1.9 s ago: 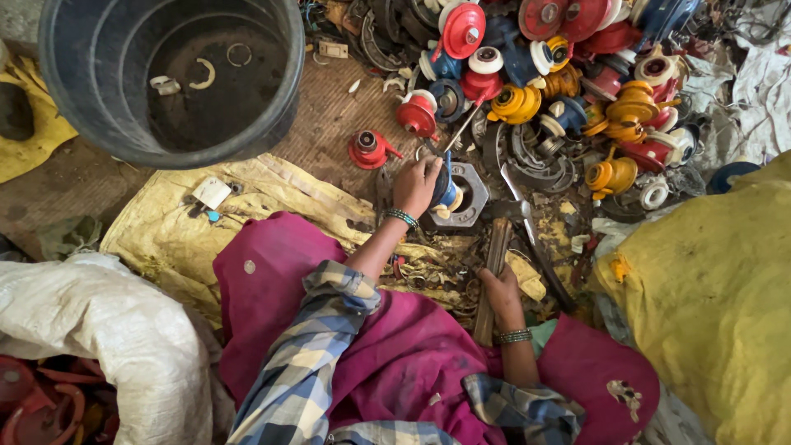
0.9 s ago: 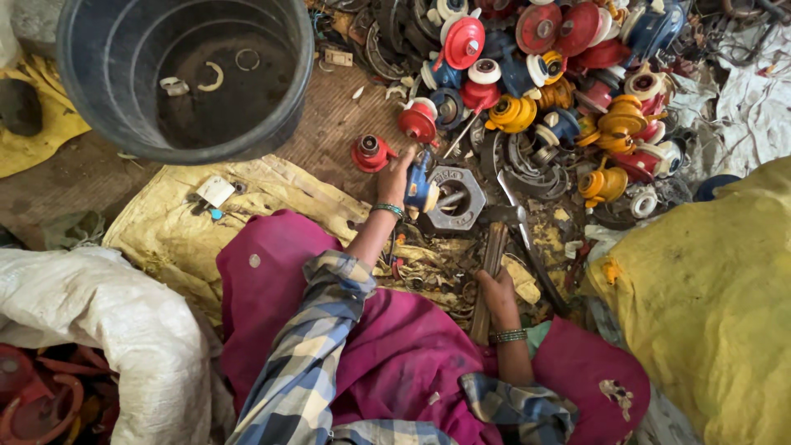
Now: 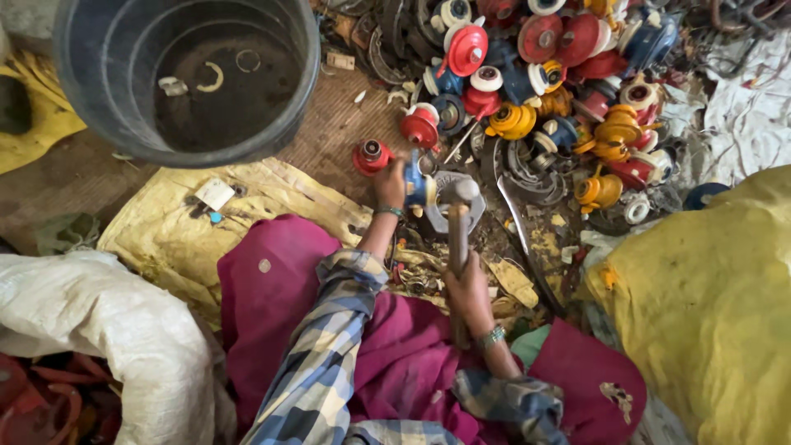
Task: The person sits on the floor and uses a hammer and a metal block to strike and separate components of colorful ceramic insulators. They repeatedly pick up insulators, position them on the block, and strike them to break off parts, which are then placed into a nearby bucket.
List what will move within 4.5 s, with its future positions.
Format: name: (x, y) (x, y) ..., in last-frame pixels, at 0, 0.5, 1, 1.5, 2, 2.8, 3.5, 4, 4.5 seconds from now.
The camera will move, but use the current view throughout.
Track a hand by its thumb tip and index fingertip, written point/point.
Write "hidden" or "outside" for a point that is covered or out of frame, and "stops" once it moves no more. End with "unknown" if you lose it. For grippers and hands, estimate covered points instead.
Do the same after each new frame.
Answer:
hammer with wooden handle: (459, 245) (585, 211) (513, 235) (465, 238) (572, 206) (463, 234) (452, 236) (677, 230) (578, 207)
right hand: (450, 268)/(465, 259) (524, 245)/(540, 237) (498, 261)/(501, 259) (458, 255)/(463, 254) (518, 240)/(526, 223) (462, 240)/(467, 242) (451, 243)/(464, 244) (560, 238)/(554, 236) (548, 251)/(558, 239)

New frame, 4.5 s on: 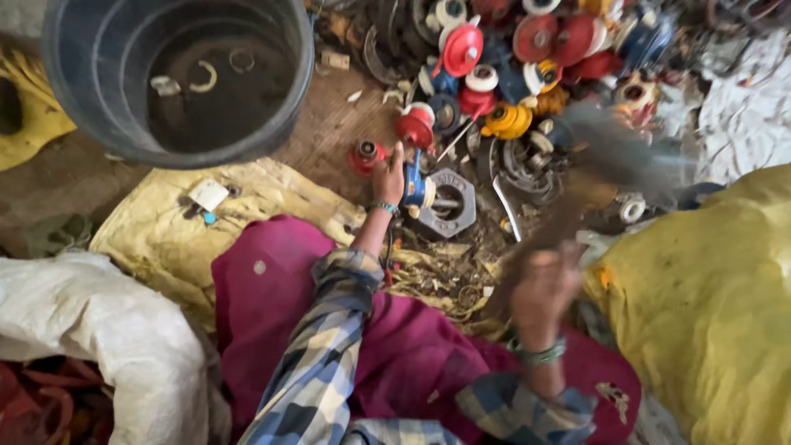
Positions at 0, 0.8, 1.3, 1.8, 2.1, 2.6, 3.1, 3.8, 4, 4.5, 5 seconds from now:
blue insulator with cream end: (417, 187) (410, 186) (411, 187) (411, 185) (414, 187) (416, 184) (410, 190) (413, 162) (415, 162) (416, 158) (422, 185)
hammer with wooden handle: (571, 208) (686, 233) (513, 220) (450, 234) (608, 205) (460, 240) (485, 260) stops
left hand: (401, 137)/(404, 163) (392, 133)/(396, 165) (391, 132)/(396, 160) (392, 132)/(400, 155) (392, 131)/(396, 164) (397, 131)/(395, 132) (408, 139)/(398, 145) (434, 163)/(405, 138) (433, 172)/(403, 135) (429, 166)/(409, 134) (431, 163)/(414, 163)
right hand: (542, 252)/(552, 240) (590, 248)/(591, 228) (503, 254)/(505, 252) (450, 251)/(456, 252) (546, 249)/(566, 228) (453, 261)/(460, 264) (487, 260)/(471, 272) (487, 261)/(469, 273) (487, 262)/(469, 272) (486, 263)/(469, 271) (486, 260)/(474, 266)

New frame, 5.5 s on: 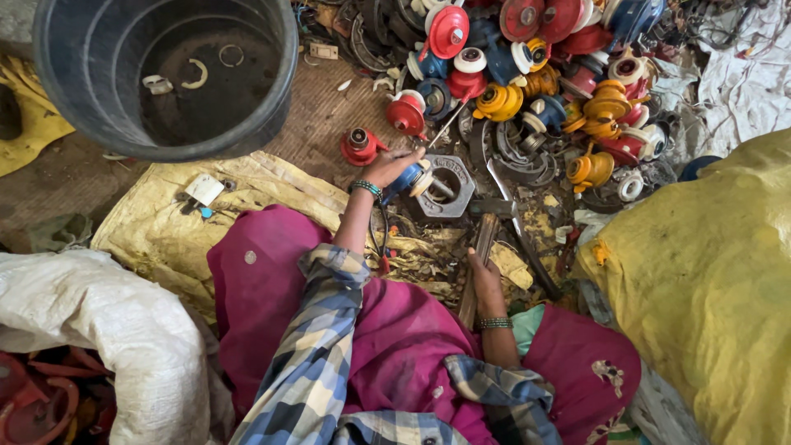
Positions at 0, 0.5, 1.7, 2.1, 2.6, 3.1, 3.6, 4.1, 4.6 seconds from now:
blue insulator with cream end: (408, 178) (411, 171) (416, 164) (412, 166) (414, 168) (419, 164) (417, 167) (416, 167) (424, 170)
hammer with wooden handle: (482, 247) (486, 230) (451, 220) (669, 202) (488, 207) (456, 220) (613, 193) (552, 194) (456, 227)
left hand: (426, 148)/(420, 154) (408, 137)/(410, 142) (408, 135)/(407, 134) (406, 134)/(408, 142) (408, 140)/(406, 136) (410, 138)/(412, 126) (410, 136)/(409, 148) (409, 134)/(407, 151) (421, 138)/(412, 150)
right hand: (470, 246)/(466, 256) (468, 255)/(477, 250) (445, 229)/(458, 226) (587, 232)/(591, 210) (479, 242)/(489, 233) (455, 238)/(468, 235) (515, 218)/(520, 208) (522, 235)/(520, 224) (452, 250)/(460, 250)

